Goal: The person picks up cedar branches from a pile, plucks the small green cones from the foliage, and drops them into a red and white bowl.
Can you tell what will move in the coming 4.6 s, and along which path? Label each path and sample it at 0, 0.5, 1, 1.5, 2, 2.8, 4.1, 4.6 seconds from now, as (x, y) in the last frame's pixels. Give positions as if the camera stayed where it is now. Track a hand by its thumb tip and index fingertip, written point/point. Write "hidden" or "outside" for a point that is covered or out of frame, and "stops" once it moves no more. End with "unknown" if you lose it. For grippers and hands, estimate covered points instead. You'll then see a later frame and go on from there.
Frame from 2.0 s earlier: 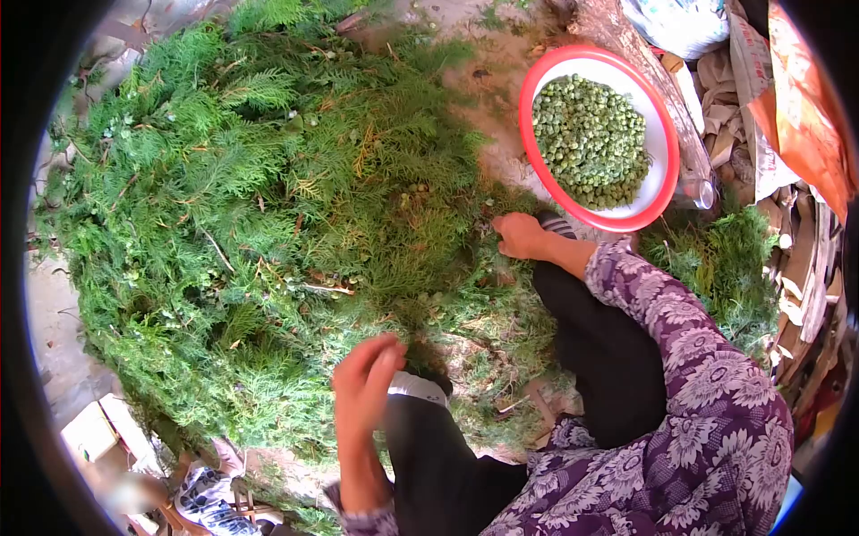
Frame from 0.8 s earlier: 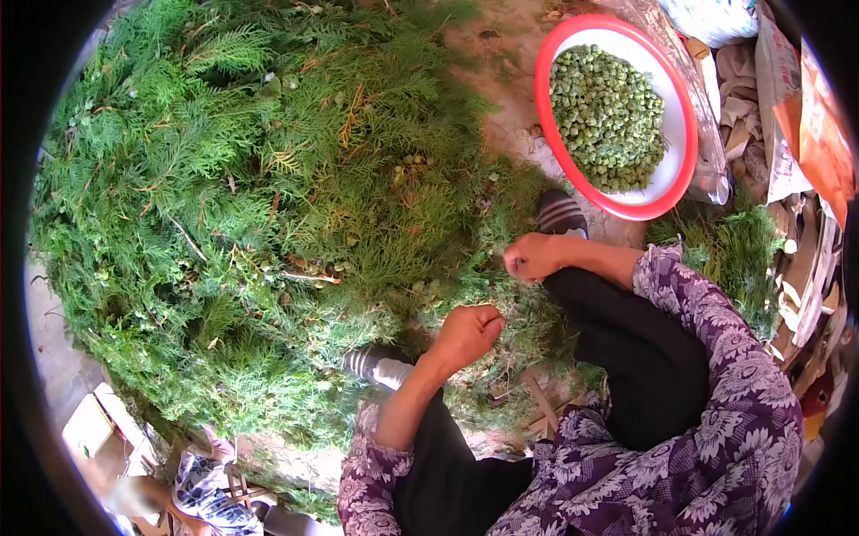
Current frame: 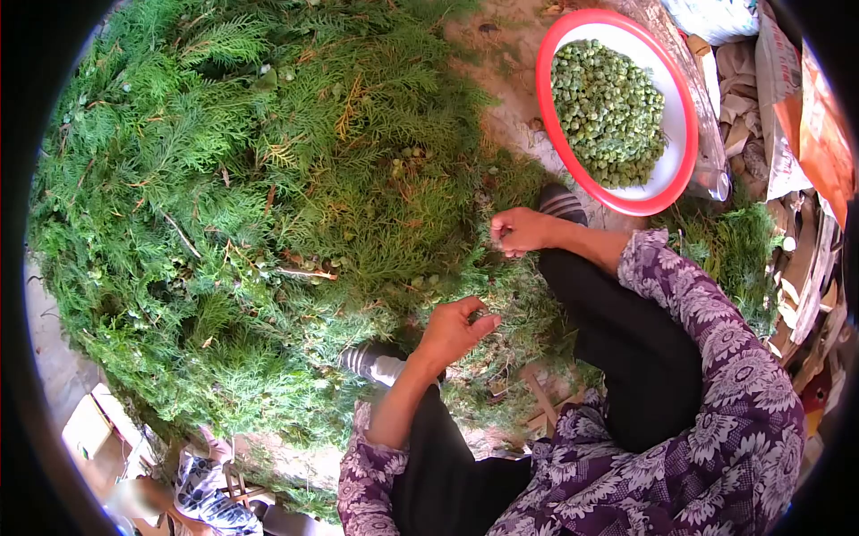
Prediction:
cedar branch with long pale stem: (334, 277) (334, 277) (334, 277) (334, 277) (334, 277) (334, 277) (319, 272) (320, 321)
left hand: (495, 320)/(486, 319) (499, 320)/(487, 318) (500, 319)/(488, 317) (497, 319)/(486, 320) (493, 324)/(480, 317) (482, 335)/(472, 309) (297, 273)/(298, 265) (307, 328)/(305, 328)
right hand: (503, 246)/(496, 240) (494, 177)/(499, 168) (504, 189)/(507, 190) (504, 216)/(504, 208) (569, 165)/(566, 157) (533, 306)/(519, 294) (527, 269)/(519, 253) (633, 268)/(618, 242)

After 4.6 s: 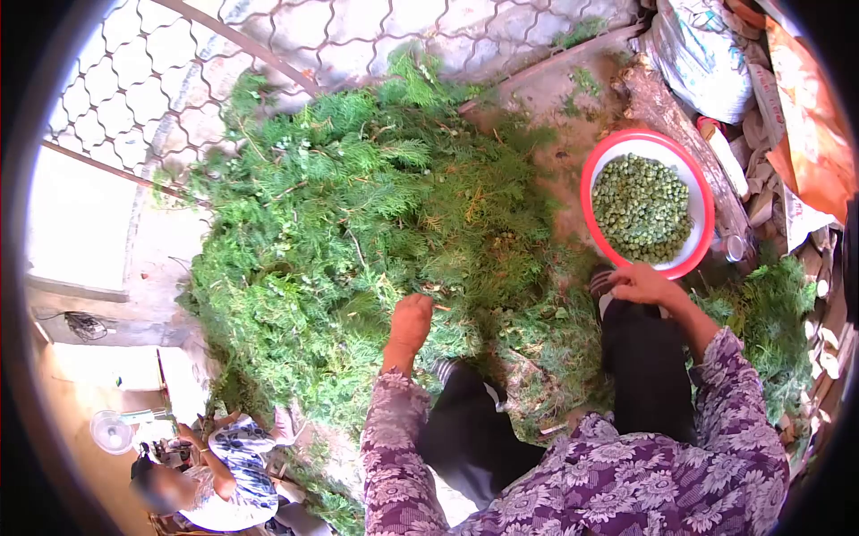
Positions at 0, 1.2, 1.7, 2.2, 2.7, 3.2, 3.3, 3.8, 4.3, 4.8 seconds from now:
cedar branch with long pale stem: (436, 307) (518, 256) (556, 246) (443, 274) (447, 278) (450, 286) (450, 286) (431, 288) (449, 282) (441, 281)
left hand: (429, 305)/(428, 304) (461, 259)/(459, 232) (582, 318)/(579, 313) (472, 265)/(479, 268) (507, 284)/(505, 269) (507, 294)/(503, 283) (502, 290)/(495, 281) (473, 273)/(467, 278) (512, 285)/(511, 273) (514, 296)/(513, 288)
right hand: (618, 293)/(613, 281) (548, 288)/(556, 289) (566, 238)/(564, 253) (550, 273)/(550, 269) (533, 298)/(534, 289) (555, 289)/(547, 293) (557, 282)/(548, 283) (529, 317)/(529, 304) (531, 302)/(534, 293) (550, 297)/(545, 296)

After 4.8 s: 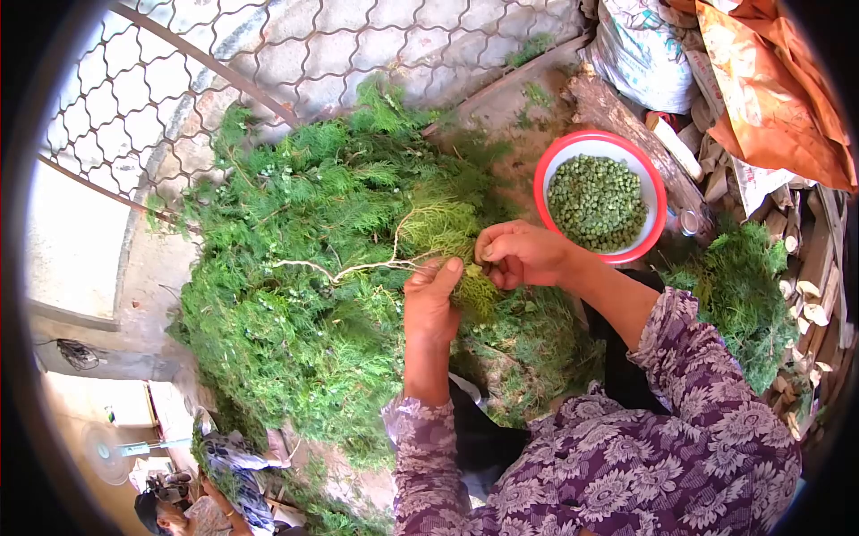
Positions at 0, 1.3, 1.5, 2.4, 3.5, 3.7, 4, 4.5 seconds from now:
cedar branch with long pale stem: (404, 263) (393, 266) (399, 256) (538, 219) hidden hidden hidden hidden
leafy green cedar sprig: hidden hidden hidden hidden hidden (442, 310) (450, 316) (463, 309)
left hand: (459, 262)/(460, 258) (437, 256)/(436, 259) (450, 256)/(451, 249) (473, 287)/(462, 281) (285, 317)/(294, 307) (279, 326)/(291, 315) (277, 333)/(288, 321) (289, 321)/(300, 311)
right hand: (487, 258)/(484, 258) (536, 200)/(529, 192) (588, 173)/(591, 147) (577, 182)/(575, 185) (459, 292)/(450, 279) (447, 318)/(441, 301) (465, 320)/(466, 314) (486, 313)/(487, 303)

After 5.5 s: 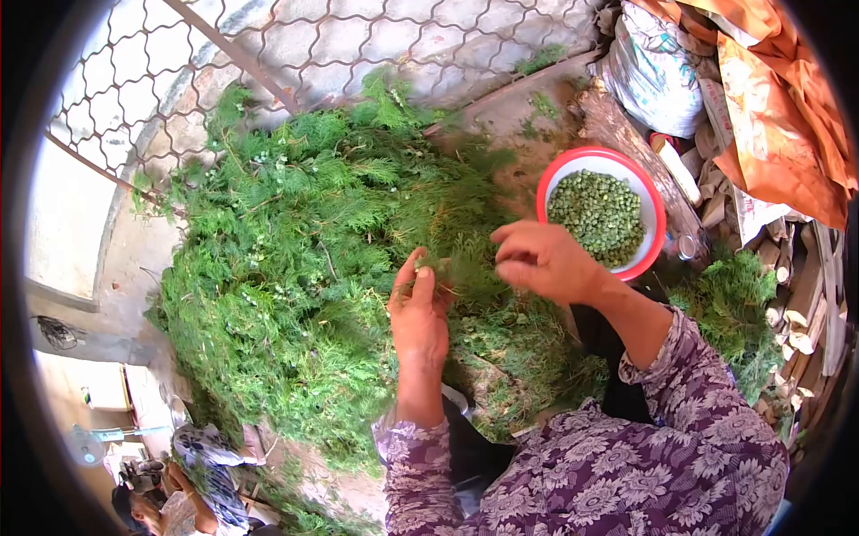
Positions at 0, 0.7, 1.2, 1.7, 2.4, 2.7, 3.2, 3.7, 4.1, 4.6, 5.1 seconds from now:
leafy green cedar sprig: (463, 275) (521, 277) (502, 268) (487, 271) (484, 280) (486, 274) (503, 287) (500, 295) (486, 292) (470, 289) (469, 287)
left hand: (426, 268)/(425, 250) (504, 259)/(490, 223) (484, 259)/(496, 267) (476, 271)/(488, 282) (483, 280)/(489, 285) (486, 285)/(485, 291) (501, 294)/(496, 305) (505, 302)/(504, 309) (479, 291)/(486, 290) (457, 280)/(460, 279) (460, 281)/(461, 280)
right hand: (506, 273)/(501, 260) (515, 258)/(505, 257) (513, 262)/(508, 248) (504, 268)/(499, 254) (502, 281)/(496, 266) (523, 236)/(514, 235) (516, 290)/(510, 273) (514, 293)/(515, 284) (530, 249)/(516, 249) (484, 306)/(489, 283) (481, 298)/(486, 281)

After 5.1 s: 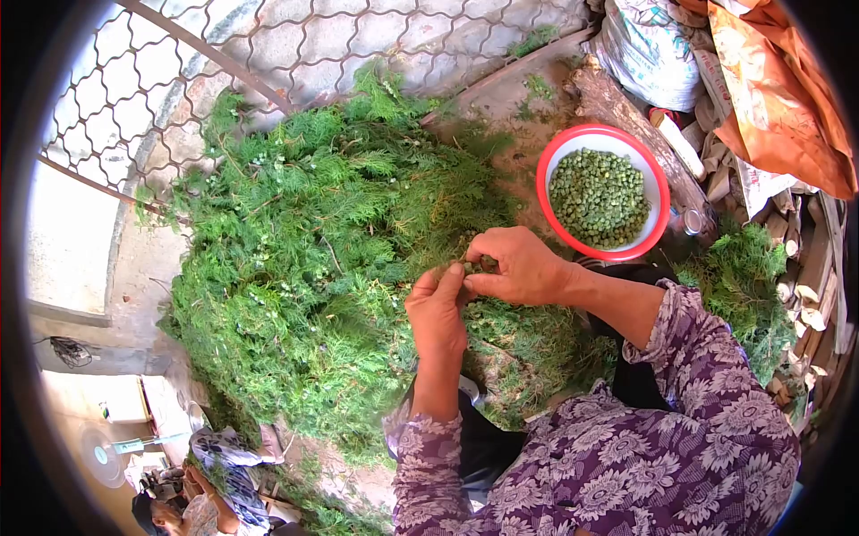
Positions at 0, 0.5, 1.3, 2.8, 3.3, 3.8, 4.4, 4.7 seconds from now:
left hand: (454, 265)/(455, 264) (443, 268)/(449, 269) (439, 266)/(443, 268) (416, 338)/(422, 321) (440, 361)/(458, 347) unknown
right hand: (475, 280)/(480, 263) (474, 278)/(471, 276) (543, 200)/(537, 178) (628, 278)/(632, 267) (523, 231)/(523, 225) unknown

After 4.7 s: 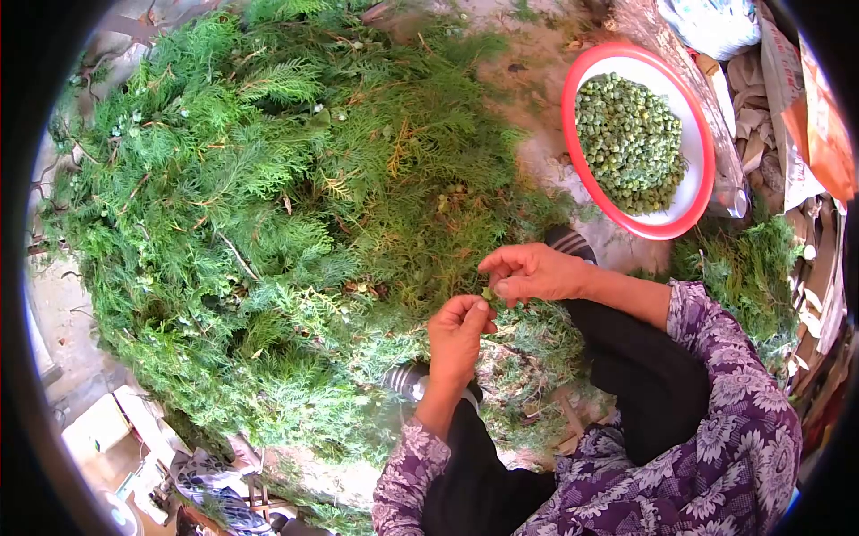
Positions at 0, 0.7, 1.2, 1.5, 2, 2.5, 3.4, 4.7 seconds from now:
tiny cedar sprig with cones: (489, 293) (501, 318) hidden hidden hidden hidden hidden hidden
small cluster of green cones: hidden (449, 195) (449, 195) (449, 195) (460, 200) (534, 202) hidden hidden
left hand: (484, 302)/(489, 303) (505, 321)/(501, 331) (521, 351)/(523, 347) (528, 353)/(528, 348) stops
right hand: (500, 292)/(488, 280) (506, 320)/(507, 318) (629, 143)/(611, 143) (482, 219)/(466, 197) (475, 203)/(466, 190) (527, 189)/(522, 188) (545, 196)/(545, 184) (544, 198)/(548, 200)

